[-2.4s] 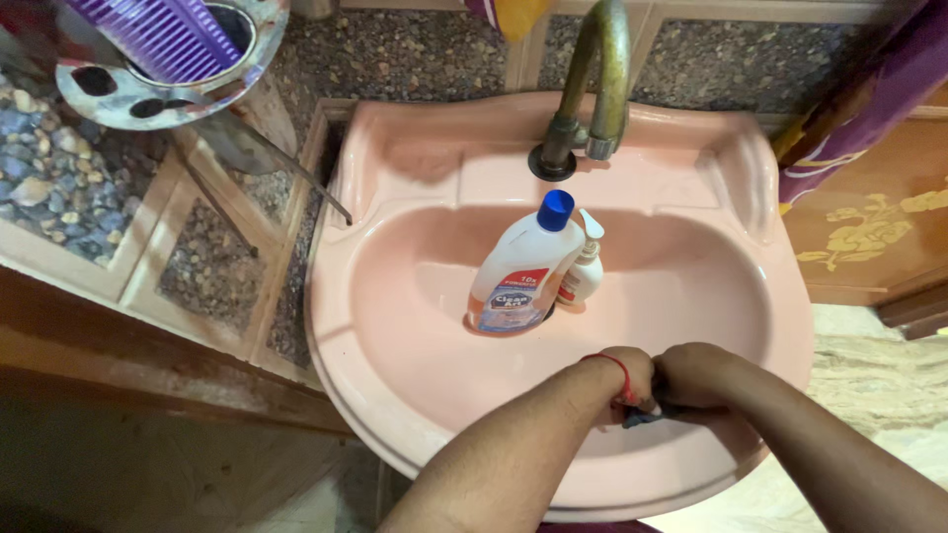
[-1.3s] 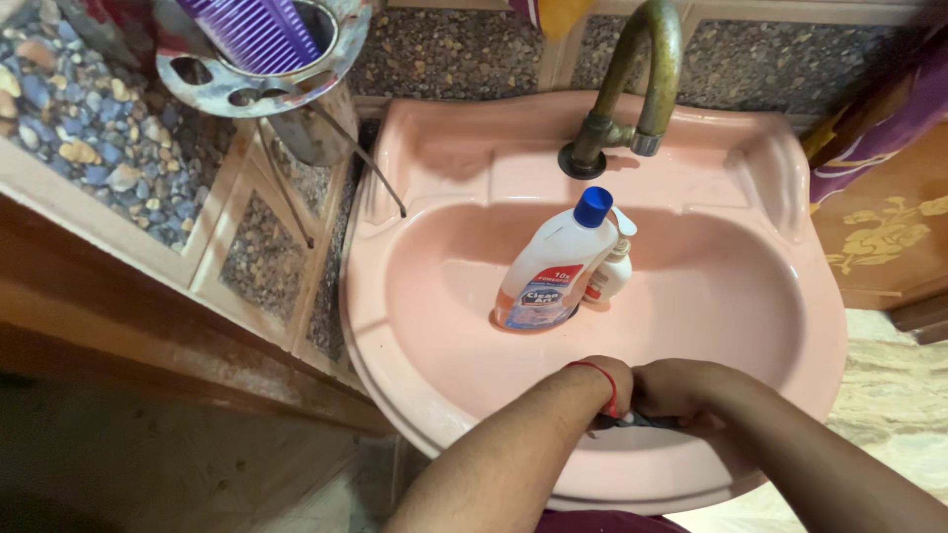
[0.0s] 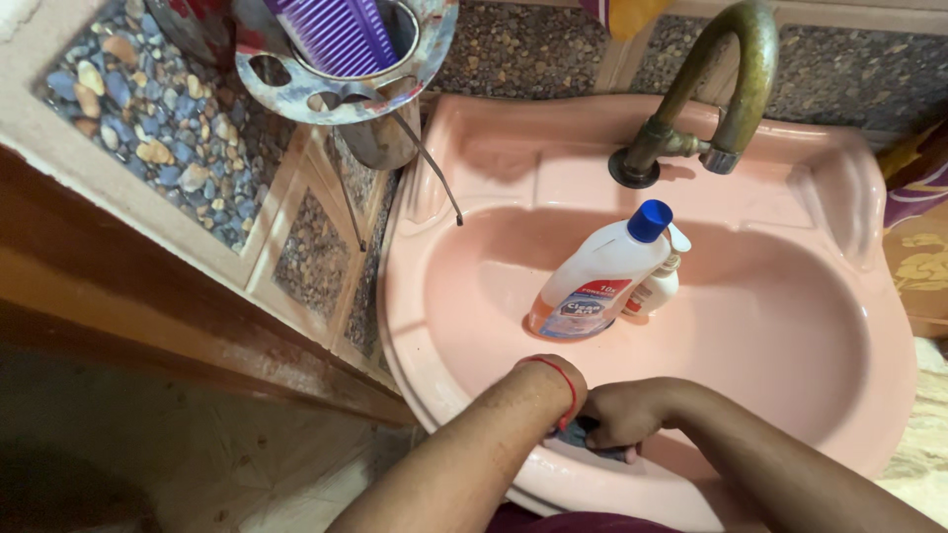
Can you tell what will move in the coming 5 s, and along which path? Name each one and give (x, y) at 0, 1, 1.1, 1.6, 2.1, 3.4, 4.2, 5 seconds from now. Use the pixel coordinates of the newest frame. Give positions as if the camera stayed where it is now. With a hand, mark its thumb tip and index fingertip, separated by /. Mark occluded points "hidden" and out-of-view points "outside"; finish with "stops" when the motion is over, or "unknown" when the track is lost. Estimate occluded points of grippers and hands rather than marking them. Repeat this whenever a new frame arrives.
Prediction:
dark grey cleaning cloth: (587, 438) (575, 428) (565, 429) (555, 413) (539, 417) (486, 286) (470, 301) (456, 280)
left hand: (557, 427)/(555, 422) (530, 413)/(529, 403) (526, 413)/(523, 396) (503, 367)/(500, 368) (500, 372)/(494, 365) (470, 308)/(462, 282) (490, 334)/(474, 300) (476, 337)/(465, 297)
right hand: (597, 446)/(575, 439) (571, 437)/(559, 430) (566, 441)/(545, 434) (528, 400)/(518, 398) (538, 419)/(504, 407) (462, 305)/(460, 266) (482, 303)/(461, 290) (467, 282)/(462, 268)

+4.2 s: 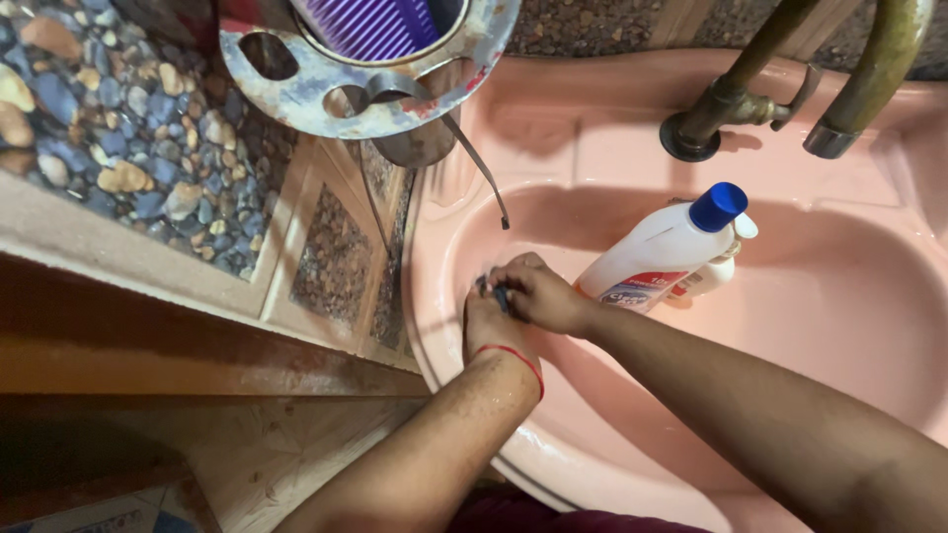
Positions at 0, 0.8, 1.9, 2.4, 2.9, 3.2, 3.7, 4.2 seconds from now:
dark grey cleaning cloth: (499, 295) (483, 272) (520, 213) (507, 236) (535, 204) (483, 239) (475, 242) hidden
left hand: (521, 332)/(503, 293) (505, 339)/(493, 293) (522, 278)/(514, 232) (504, 307)/(503, 258) (524, 268)/(523, 222) (502, 304)/(491, 280) (484, 286)/(476, 273) (478, 318)/(467, 309)
right hand: (512, 297)/(489, 283) (496, 272)/(490, 257) (537, 223)/(545, 196) (506, 248)/(514, 229) (538, 213)/(565, 186) (495, 241)/(491, 230) (488, 265)/(480, 234) (468, 324)/(468, 300)

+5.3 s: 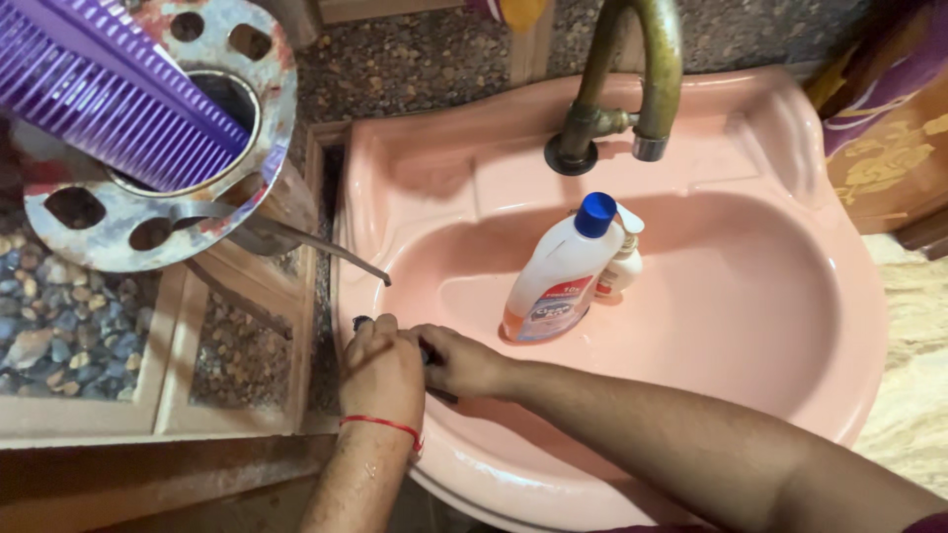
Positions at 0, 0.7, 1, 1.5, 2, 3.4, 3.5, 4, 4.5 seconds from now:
dark grey cleaning cloth: (428, 358) (446, 392) (469, 418) (502, 442) (531, 449) (550, 431) (556, 439) (570, 417) (598, 428)
left hand: (402, 358)/(404, 348) (414, 379)/(413, 379) (437, 391)/(429, 395) (453, 474)/(459, 431) (478, 481)/(483, 445) (508, 462)/(514, 447) (520, 462)/(518, 456) (537, 441)/(546, 420) (563, 449)/(570, 433)
right hand: (413, 378)/(405, 349) (447, 398)/(434, 376) (454, 399)/(443, 391) (513, 446)/(495, 434) (540, 445)/(530, 439) (580, 449)/(559, 440) (593, 450)/(563, 448) (607, 431)/(584, 418) (634, 435)/(608, 430)

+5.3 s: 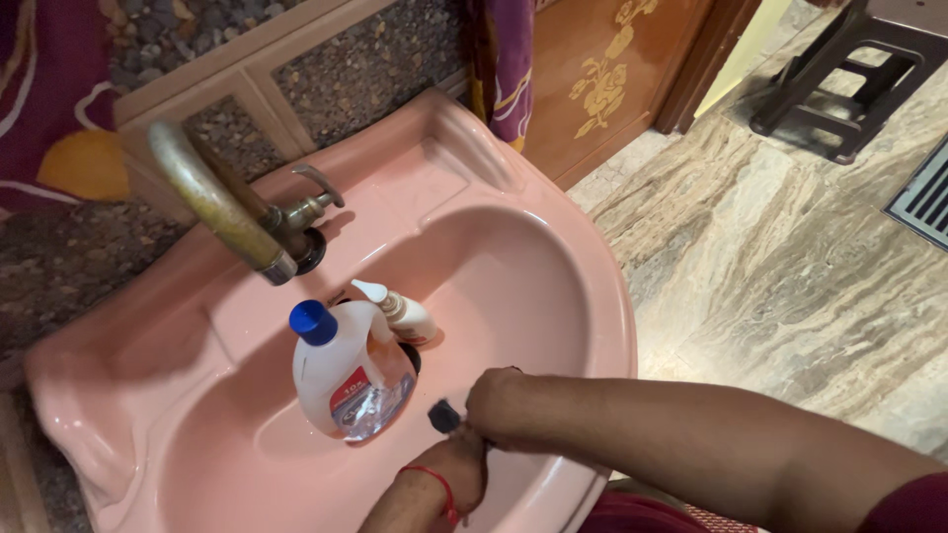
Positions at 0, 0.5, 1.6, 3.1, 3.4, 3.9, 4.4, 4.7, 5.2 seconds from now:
dark grey cleaning cloth: (447, 417) (443, 443) (442, 395) (490, 373) (511, 390) (456, 348) (472, 333) (447, 334) (469, 315)
left hand: (470, 485)/(472, 439) (449, 506)/(454, 490) (469, 450)/(467, 429) (488, 373)/(482, 370) (501, 390)/(506, 382) (486, 371)/(467, 370) (498, 358)/(500, 347) (489, 376)/(469, 379) (494, 349)/(496, 330)
right hand: (507, 438)/(501, 432) (506, 451)/(494, 446) (511, 424)/(498, 420) (496, 364)/(492, 356) (510, 375)/(505, 368) (480, 370)/(479, 348) (490, 332)/(485, 302) (470, 353)/(467, 318) (493, 328)/(487, 296)

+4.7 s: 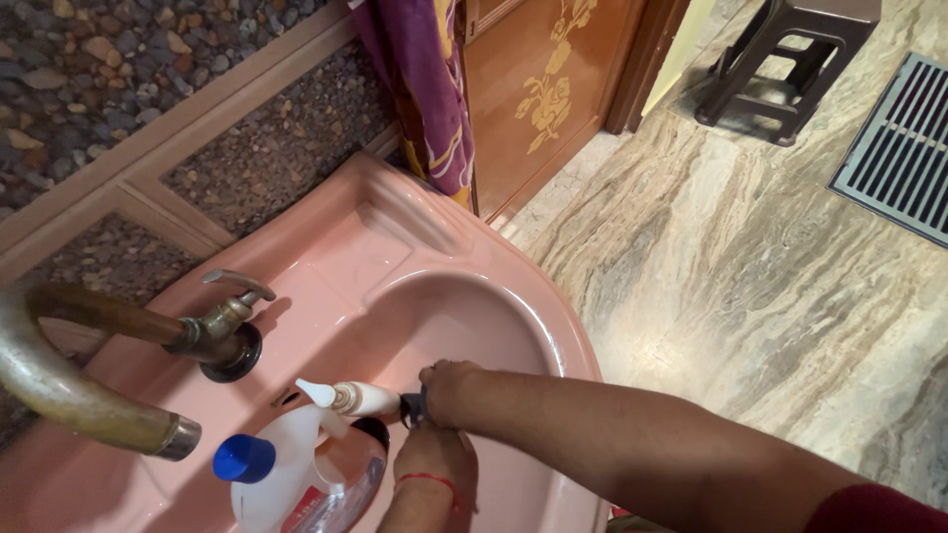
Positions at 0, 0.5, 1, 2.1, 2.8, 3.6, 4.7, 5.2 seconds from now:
dark grey cleaning cloth: (413, 406) (434, 380) (428, 392) (410, 365) (423, 404) (444, 462) outside (479, 513)
left hand: (463, 448)/(443, 451) (465, 417)/(466, 391) (474, 439)/(462, 417) (465, 417)/(457, 381) (463, 453)/(439, 437) (460, 506)/(465, 482) outside outside/(454, 532)
right hand: (440, 423)/(433, 381) (461, 390)/(452, 354) (453, 411)/(447, 380) (448, 407)/(421, 369) (453, 449)/(442, 425) (484, 465)/(473, 455) outside (500, 486)/(494, 486)

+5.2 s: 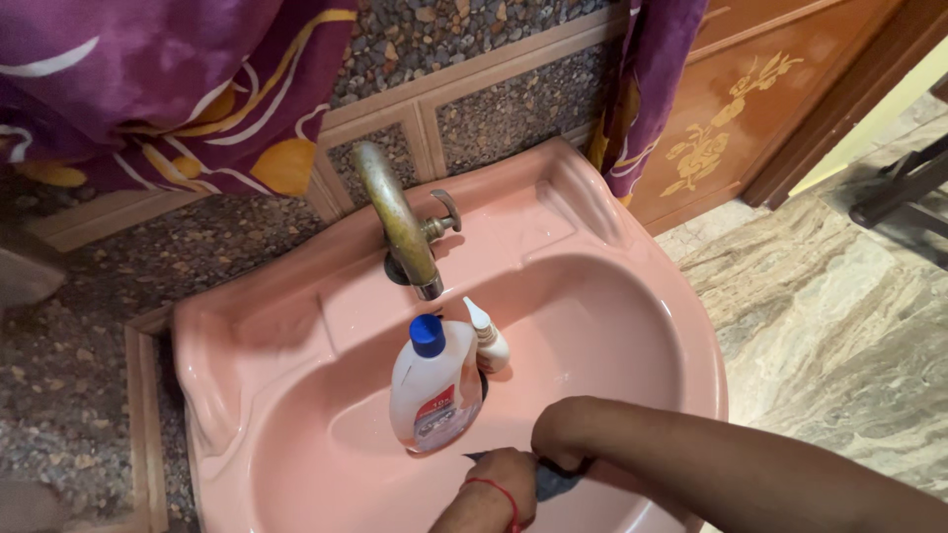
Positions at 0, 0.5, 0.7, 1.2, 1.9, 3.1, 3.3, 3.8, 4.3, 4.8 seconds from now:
dark grey cleaning cloth: (550, 478) (569, 443) (555, 458) (565, 425) (536, 417) (497, 409) (505, 416) (504, 402) (511, 398) (530, 440)
left hand: (512, 512)/(523, 485) (537, 449)/(543, 442) (520, 478)/(523, 459) (540, 433)/(554, 422) (537, 437)/(536, 430) (506, 476)/(492, 446) (521, 484)/(509, 462) (513, 467)/(501, 433) (544, 448)/(537, 439) (523, 447)/(517, 441)
right hand: (575, 464)/(566, 464) (597, 435)/(580, 436) (576, 452)/(569, 451) (579, 418)/(570, 409) (566, 422)/(555, 411) (541, 448)/(519, 426) (554, 454)/(530, 434) (534, 434)/(518, 405) (543, 426)/(537, 413) (544, 439)/(549, 441)

